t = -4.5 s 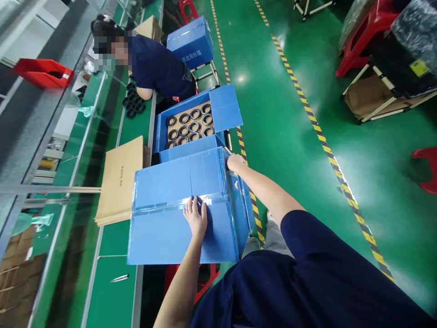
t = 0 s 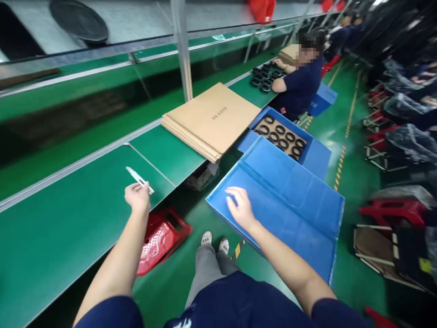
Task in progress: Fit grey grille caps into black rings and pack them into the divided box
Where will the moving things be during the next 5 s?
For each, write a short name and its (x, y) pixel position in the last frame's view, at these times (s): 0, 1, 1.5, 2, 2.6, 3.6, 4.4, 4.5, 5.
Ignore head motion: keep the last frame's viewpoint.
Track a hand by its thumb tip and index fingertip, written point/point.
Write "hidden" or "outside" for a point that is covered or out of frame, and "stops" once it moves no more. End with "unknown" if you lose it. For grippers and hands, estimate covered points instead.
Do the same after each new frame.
slim silver cutting tool: (139, 179) (252, 166) hidden hidden (377, 212) (376, 264) (405, 290) (364, 237) (250, 133)
left hand: (153, 185)/(145, 183) (234, 199)/(232, 190) (231, 196)/(227, 186) (234, 194)/(228, 183) (259, 246)/(266, 230) (268, 251)/(269, 231) (276, 229)/(272, 227) (286, 220)/(282, 221) (253, 141)/(254, 143)
right hand: (230, 197)/(226, 190) (251, 170)/(248, 170) unknown

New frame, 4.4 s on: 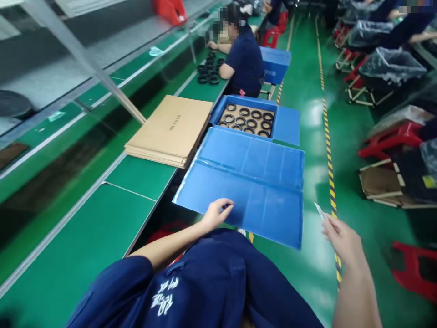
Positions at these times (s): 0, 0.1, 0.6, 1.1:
slim silver cutting tool: (322, 214) (276, 186) (200, 141) (209, 138)
left hand: (235, 206)/(236, 205) (237, 195)/(241, 197) (204, 137)/(205, 139) (210, 136)/(210, 137)
right hand: (314, 217)/(311, 213) (277, 196)/(278, 189) (220, 191)/(221, 186) (224, 197)/(223, 193)

